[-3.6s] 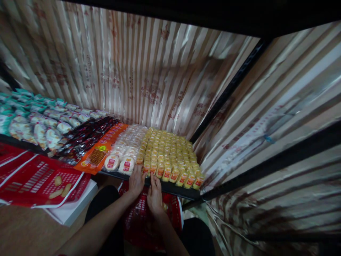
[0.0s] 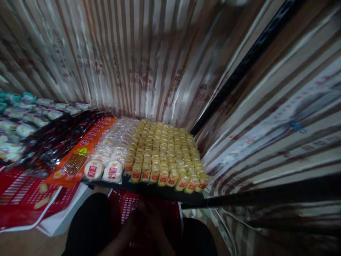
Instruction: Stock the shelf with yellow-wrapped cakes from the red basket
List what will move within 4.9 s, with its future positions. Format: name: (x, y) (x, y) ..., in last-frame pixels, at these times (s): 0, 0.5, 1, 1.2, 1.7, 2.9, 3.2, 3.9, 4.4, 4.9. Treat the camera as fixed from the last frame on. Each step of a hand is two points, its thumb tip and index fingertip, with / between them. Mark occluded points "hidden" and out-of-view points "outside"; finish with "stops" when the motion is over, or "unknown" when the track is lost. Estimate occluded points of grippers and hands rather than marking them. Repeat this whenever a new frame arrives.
yellow-wrapped cake: hidden (140, 208) (133, 203) (128, 197) (121, 178) (125, 170) (126, 170) (129, 167) stops
left hand: (145, 217)/(146, 213) (138, 221)/(139, 219) (128, 213)/(129, 204) (124, 205)/(125, 197) (115, 185)/(115, 180) (121, 173)/(119, 169) (122, 173)/(121, 168) (125, 172)/(123, 165) (123, 174)/(124, 174) (123, 173)/(124, 170)
right hand: (143, 204)/(144, 202) (141, 215)/(140, 212) (130, 216)/(131, 207) (125, 210)/(126, 200) (136, 193)/(127, 178) (138, 188)/(130, 174) stops

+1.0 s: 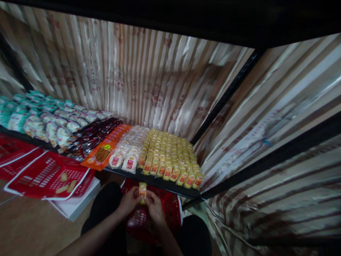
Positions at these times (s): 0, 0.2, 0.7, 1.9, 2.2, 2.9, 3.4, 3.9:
yellow-wrapped cake: (143, 192) (140, 185) (136, 170) (139, 165) (139, 165) (141, 163) stops
left hand: (141, 196)/(141, 191) (139, 187)/(139, 184) (134, 172)/(133, 169) (137, 165)/(136, 162) (138, 165)/(137, 161) (140, 165)/(139, 160) (138, 166)/(139, 166) (138, 165)/(139, 164)
right hand: (144, 195)/(143, 192) (141, 190)/(140, 185) (148, 181)/(141, 169) stops

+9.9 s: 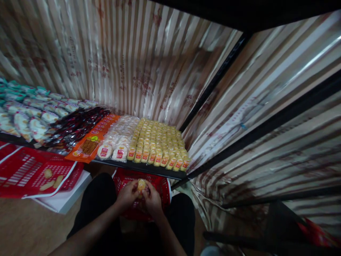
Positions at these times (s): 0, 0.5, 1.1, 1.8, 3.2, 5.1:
yellow-wrapped cake: (141, 186) (154, 177) (165, 162) stops
left hand: (138, 192)/(140, 183) (152, 180)/(154, 174) (164, 167)/(164, 163) (162, 166)/(163, 166) (165, 165)/(165, 165) (148, 198)/(148, 200)
right hand: (143, 191)/(143, 181) (158, 186)/(160, 175) (167, 179)/(166, 168) (166, 177)/(166, 165) (172, 172)/(172, 162) unknown

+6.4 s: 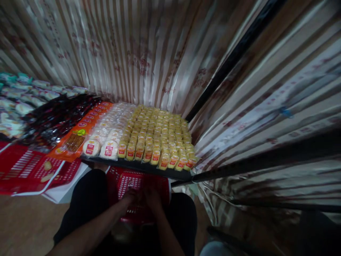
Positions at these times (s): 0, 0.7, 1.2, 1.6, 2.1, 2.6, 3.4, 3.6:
yellow-wrapped cake: hidden (150, 194) (152, 163) (154, 169) (153, 182) (152, 165) (156, 163) (156, 163)
left hand: (141, 198)/(139, 197) (150, 201)/(151, 192) (150, 168)/(149, 162) (151, 173)/(152, 168) (147, 180)/(149, 165) (149, 164)/(152, 155) (152, 160)/(156, 152) (151, 163)/(154, 160)
right hand: (147, 190)/(144, 191) (154, 192)/(155, 178) (157, 185)/(155, 174) (162, 183)/(166, 172) (156, 187)/(156, 180) (160, 183)/(161, 175) (161, 176)/(161, 164) (161, 176)/(161, 164)

